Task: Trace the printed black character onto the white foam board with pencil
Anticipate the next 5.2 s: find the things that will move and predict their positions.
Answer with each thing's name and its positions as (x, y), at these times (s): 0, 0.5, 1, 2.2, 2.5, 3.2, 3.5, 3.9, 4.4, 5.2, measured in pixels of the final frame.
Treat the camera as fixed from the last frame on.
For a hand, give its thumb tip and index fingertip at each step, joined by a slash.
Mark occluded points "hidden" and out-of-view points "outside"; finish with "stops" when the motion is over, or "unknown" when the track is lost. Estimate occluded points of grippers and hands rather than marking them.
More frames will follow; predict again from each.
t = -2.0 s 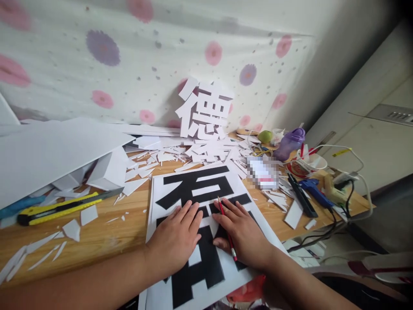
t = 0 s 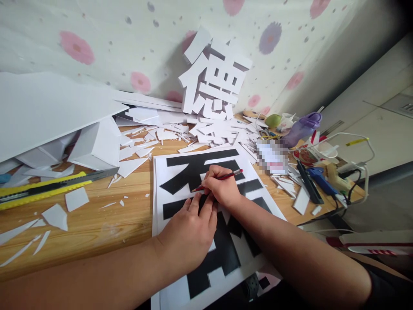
red pencil: (218, 180) (220, 179) (234, 177) (271, 172) (269, 171) (267, 170) (266, 166) (253, 158) (257, 159) (265, 165)
left hand: (210, 228)/(215, 204) (207, 225)/(214, 204) (203, 222)/(214, 205) (202, 217)/(212, 204) (196, 217)/(209, 203) (232, 192)/(230, 191) (241, 200)/(240, 182) stops
right hand: (204, 183)/(211, 186) (208, 183)/(215, 185) (221, 178)/(228, 182) (258, 172)/(261, 175) (254, 173)/(260, 176) (253, 170)/(256, 172) (249, 165)/(254, 167) (240, 155)/(246, 159) (244, 160)/(252, 162) (247, 169)/(256, 172)

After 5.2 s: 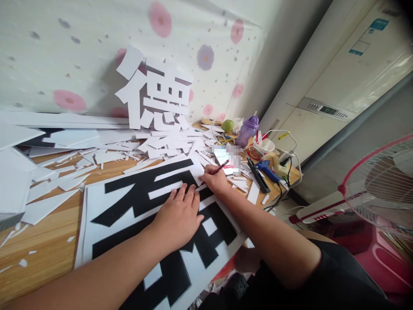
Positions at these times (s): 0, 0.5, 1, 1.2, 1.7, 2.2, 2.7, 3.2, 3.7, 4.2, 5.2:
red pencil: (216, 171) (176, 166) (173, 170) (174, 170) (183, 167) (183, 168) (193, 165) (204, 161) (202, 160) (175, 166) (178, 163)
right hand: (201, 178)/(209, 179) (162, 171)/(170, 171) (158, 177)/(164, 177) (162, 176)/(166, 177) (172, 171)/(177, 172) (168, 173)/(174, 174) (183, 170)/(186, 171) (193, 167)/(196, 167) (188, 161)/(194, 164) (157, 174)/(164, 174) (162, 170)/(168, 171)

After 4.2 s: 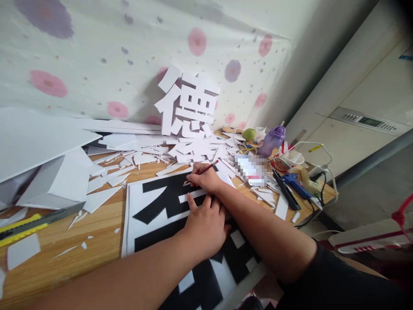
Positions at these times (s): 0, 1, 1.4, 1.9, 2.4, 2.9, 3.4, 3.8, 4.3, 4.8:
red pencil: (203, 171) (206, 169) (209, 168) (217, 165) (226, 162) (229, 161) (231, 162) (234, 160) stops
left hand: (230, 224)/(226, 203) (228, 222)/(227, 204) (227, 222)/(227, 202) (225, 221)/(225, 201) stops
right hand: (186, 177)/(194, 178) (191, 174)/(197, 175) (194, 174)/(200, 175) (206, 171)/(210, 171) (214, 167)/(218, 168) (218, 165)/(222, 165) (220, 165)/(223, 167) (223, 163)/(227, 164) stops

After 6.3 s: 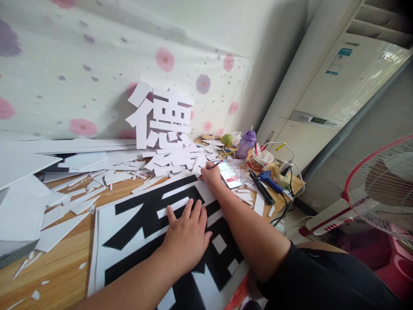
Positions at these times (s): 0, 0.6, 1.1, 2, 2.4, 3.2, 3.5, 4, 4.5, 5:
red pencil: (212, 169) (214, 166) (193, 176) (179, 183) (139, 203) (138, 208) (140, 208) (146, 205) (157, 201) (166, 198)
left hand: (207, 228)/(206, 209) (207, 228)/(206, 209) (212, 232)/(206, 210) (158, 236)/(154, 210) (159, 238)/(150, 212) (142, 242)/(128, 218) (144, 242)/(128, 220) (144, 240)/(128, 220) (143, 239)/(127, 222) (143, 238)/(126, 223)
right hand: (202, 171)/(206, 171) (203, 171)/(208, 171) (177, 174)/(184, 176) (161, 183)/(168, 186) (131, 207)/(137, 204) (132, 212)/(133, 213) (134, 212)/(136, 213) (141, 208)/(143, 211) (151, 204)/(152, 207) (161, 200)/(162, 203)

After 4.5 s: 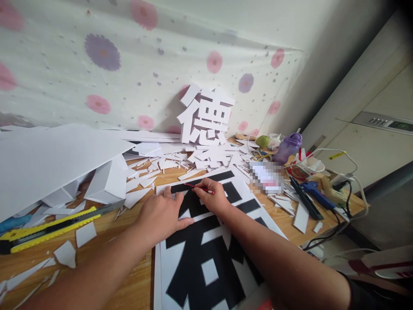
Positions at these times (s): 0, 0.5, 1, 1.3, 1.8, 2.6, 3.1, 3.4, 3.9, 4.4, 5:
red pencil: (199, 188) (207, 187) (212, 185) (216, 184) (225, 182) (236, 179) (244, 179) (240, 179) (239, 180) (243, 178) (247, 175)
right hand: (195, 189)/(196, 192) (203, 188)/(204, 191) (209, 187)/(208, 189) (213, 185)/(214, 188) (223, 182)/(223, 186) (233, 179)/(233, 184) (241, 178)/(241, 183) (235, 179)/(235, 183) (235, 179)/(236, 183) (240, 177)/(240, 182) (244, 173)/(242, 175)

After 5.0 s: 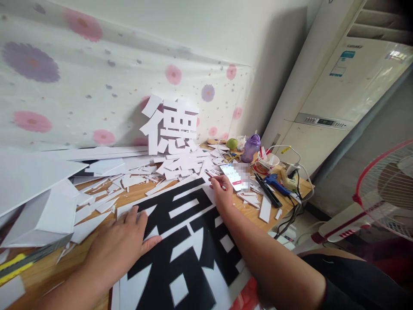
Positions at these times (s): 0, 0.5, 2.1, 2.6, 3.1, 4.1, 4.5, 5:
red pencil: (216, 180) (163, 187) (157, 198) (165, 195) (175, 192) (176, 192) (157, 212) (158, 211)
right hand: (212, 179)/(212, 180) (148, 192)/(155, 191) (146, 204)/(153, 203) (157, 199)/(163, 199) (167, 194)/(172, 196) (168, 194)/(172, 196) (137, 223)/(153, 218) (141, 222)/(154, 219)

